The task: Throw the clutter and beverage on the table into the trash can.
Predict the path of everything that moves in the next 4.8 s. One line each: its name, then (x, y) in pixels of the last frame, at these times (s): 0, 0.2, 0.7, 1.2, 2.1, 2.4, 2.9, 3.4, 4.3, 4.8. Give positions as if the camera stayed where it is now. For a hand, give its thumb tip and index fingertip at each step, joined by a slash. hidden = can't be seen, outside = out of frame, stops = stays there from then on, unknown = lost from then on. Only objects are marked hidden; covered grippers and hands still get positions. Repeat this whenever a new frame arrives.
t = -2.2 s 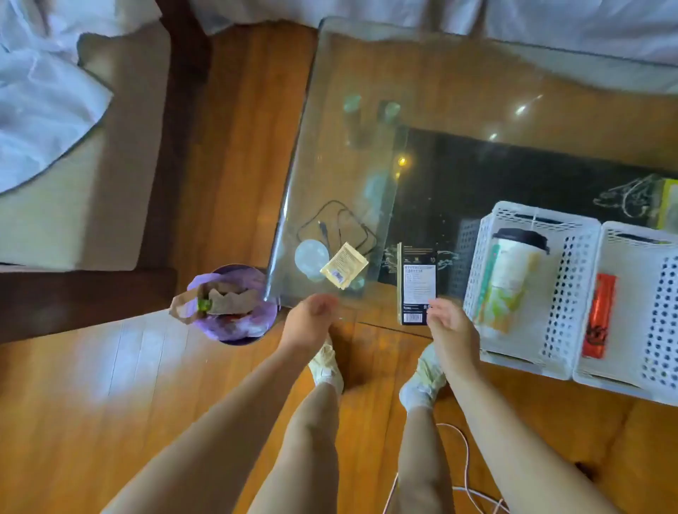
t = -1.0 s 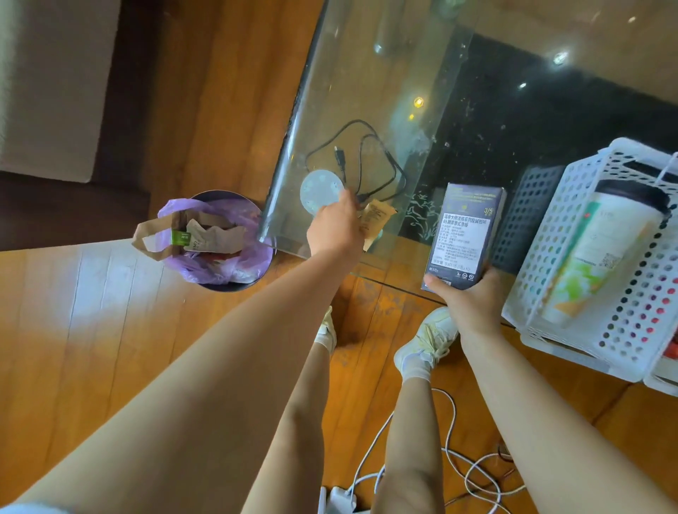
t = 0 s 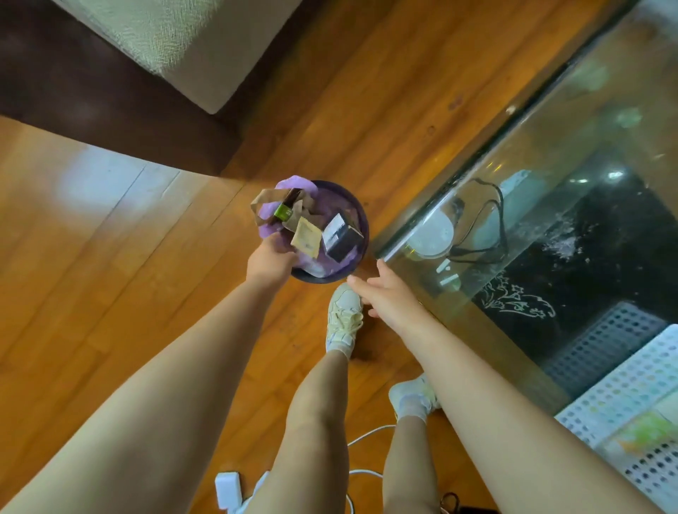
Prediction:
paper cup with black lid: (646, 429) (646, 429) (646, 429) (646, 429) (657, 397) outside (547, 419) (324, 391) (281, 229) (317, 242)
red soda can: outside outside outside outside outside outside outside (411, 358) (324, 209) (315, 217)
left hand: (294, 256)/(288, 237) (298, 263)/(302, 250) (442, 331)/(462, 324) outside outside outside outside/(550, 388) (363, 507)/(290, 332) (297, 240)/(243, 214) (291, 285)/(274, 240)
right hand: (345, 275)/(376, 252) (369, 302)/(374, 280) (563, 421)/(570, 402) outside outside outside outside (401, 373)/(404, 335) (343, 226)/(347, 197) (334, 227)/(337, 204)

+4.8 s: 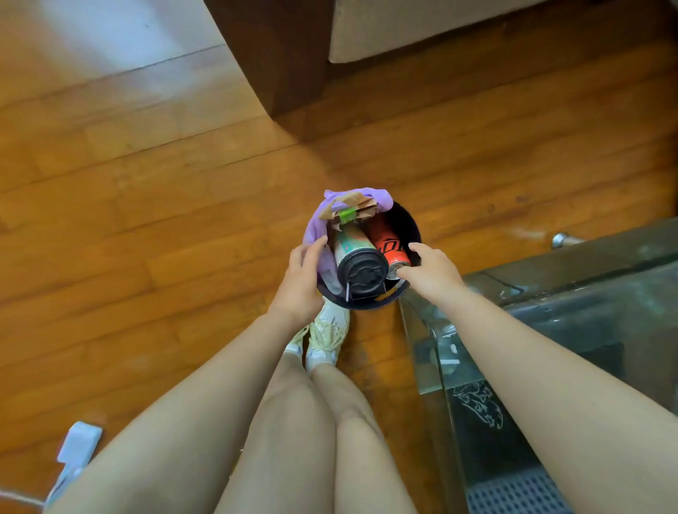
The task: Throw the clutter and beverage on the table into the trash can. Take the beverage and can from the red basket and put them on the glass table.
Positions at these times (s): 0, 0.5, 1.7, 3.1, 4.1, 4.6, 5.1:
red soda can: (389, 247) (405, 308) hidden hidden hidden hidden hidden
left hand: (317, 297)/(324, 239) (230, 402)/(230, 363) outside unknown
right hand: (398, 267)/(407, 241) (442, 408)/(429, 375) unknown

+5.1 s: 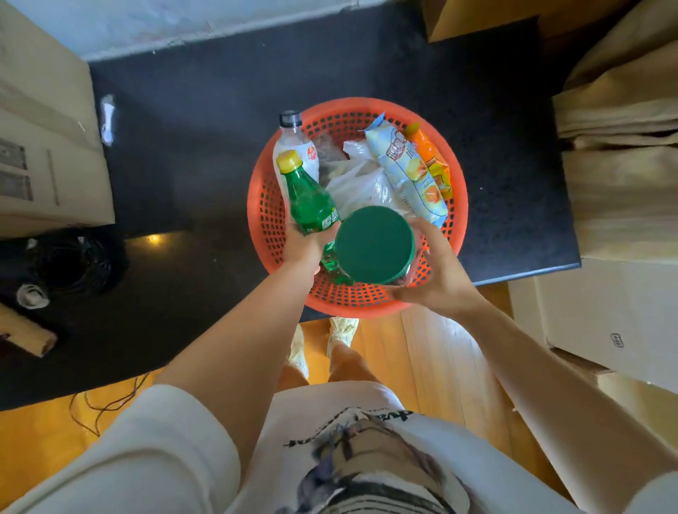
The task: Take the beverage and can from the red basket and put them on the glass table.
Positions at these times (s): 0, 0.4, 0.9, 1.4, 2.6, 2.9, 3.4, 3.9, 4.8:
green soda bottle with yellow cap: (315, 215) (290, 218) (204, 406) outside outside outside outside outside outside
clear jar with green lid: (375, 247) (432, 297) outside outside outside outside outside outside outside
left hand: (338, 225)/(316, 212) (309, 237)/(298, 211) (199, 385)/(241, 412) outside outside outside outside outside outside
right hand: (384, 293)/(396, 223) (453, 314)/(442, 273) outside/(407, 512) outside outside outside outside outside outside

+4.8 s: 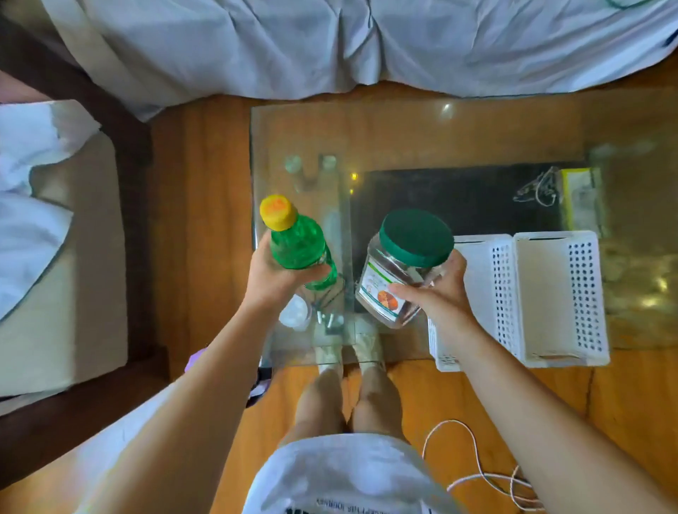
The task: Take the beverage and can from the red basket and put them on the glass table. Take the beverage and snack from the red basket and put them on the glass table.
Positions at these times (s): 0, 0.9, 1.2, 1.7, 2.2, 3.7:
green soda bottle with yellow cap: (300, 245) (315, 244) (317, 245) (317, 245) (317, 245) hidden
clear jar with green lid: (403, 267) (387, 256) (384, 256) (384, 256) hidden hidden
left hand: (327, 272)/(305, 235) (335, 268)/(317, 230) (331, 270)/(297, 238) (264, 404)/(261, 394) outside outside
right hand: (388, 290)/(427, 249) (376, 288)/(406, 244) (383, 289)/(416, 252) (382, 332)/(380, 330) outside outside

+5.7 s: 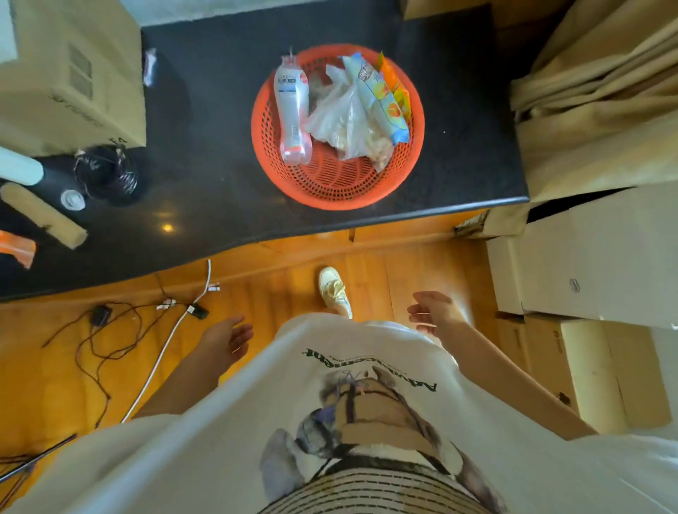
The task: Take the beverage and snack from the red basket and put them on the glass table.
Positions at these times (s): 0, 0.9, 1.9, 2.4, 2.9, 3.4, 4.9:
white and pink bottle with black cap: (292, 110) (293, 94) (277, 63) (333, 185) outside outside outside
light blue snack packet: (376, 98) (368, 78) (403, 96) (406, 330) outside outside outside
left hand: (243, 316)/(250, 318) (299, 122)/(287, 115) (283, 87)/(285, 66) (333, 199)/(355, 197) outside outside outside
right hand: (415, 299)/(412, 298) (382, 119)/(395, 98) (392, 146)/(388, 127) (386, 319)/(423, 322) outside outside outside

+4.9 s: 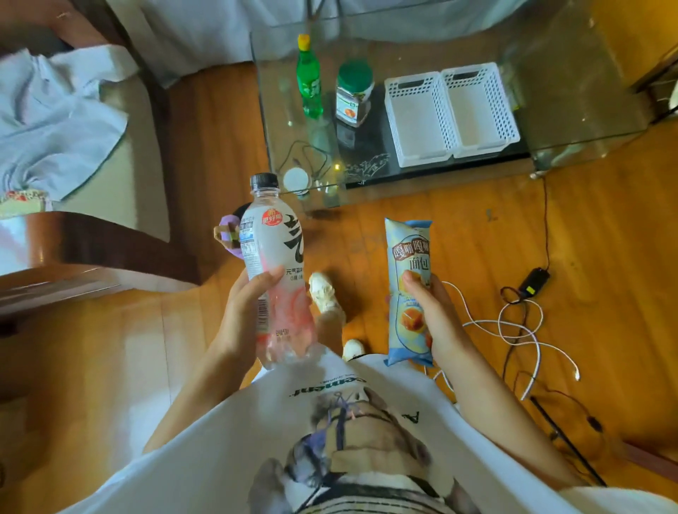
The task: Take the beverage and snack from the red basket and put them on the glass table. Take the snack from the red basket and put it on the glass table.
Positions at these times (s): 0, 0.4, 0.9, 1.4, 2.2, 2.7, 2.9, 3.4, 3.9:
white and pink bottle with black cap: (275, 271) (270, 135) (288, 71) (299, 114) (301, 135) (298, 128) (298, 128) (298, 128) hidden
light blue snack packet: (409, 291) (412, 136) (367, 82) (345, 128) (342, 135) (336, 129) (336, 129) hidden hidden
left hand: (282, 272)/(295, 268) (265, 111)/(283, 138) (311, 81)/(284, 67) (317, 124)/(297, 106) (316, 136)/(306, 132) (291, 178)/(286, 181) (288, 232)/(286, 233) (387, 372)/(384, 368) (364, 503)/(363, 493)
right hand: (401, 272)/(400, 272) (405, 130)/(404, 137) (356, 86)/(360, 90) (334, 138)/(343, 135) (345, 145)/(348, 138) (365, 138)/(363, 141) (343, 149)/(340, 154) (282, 261)/(285, 265) (276, 352)/(277, 353)

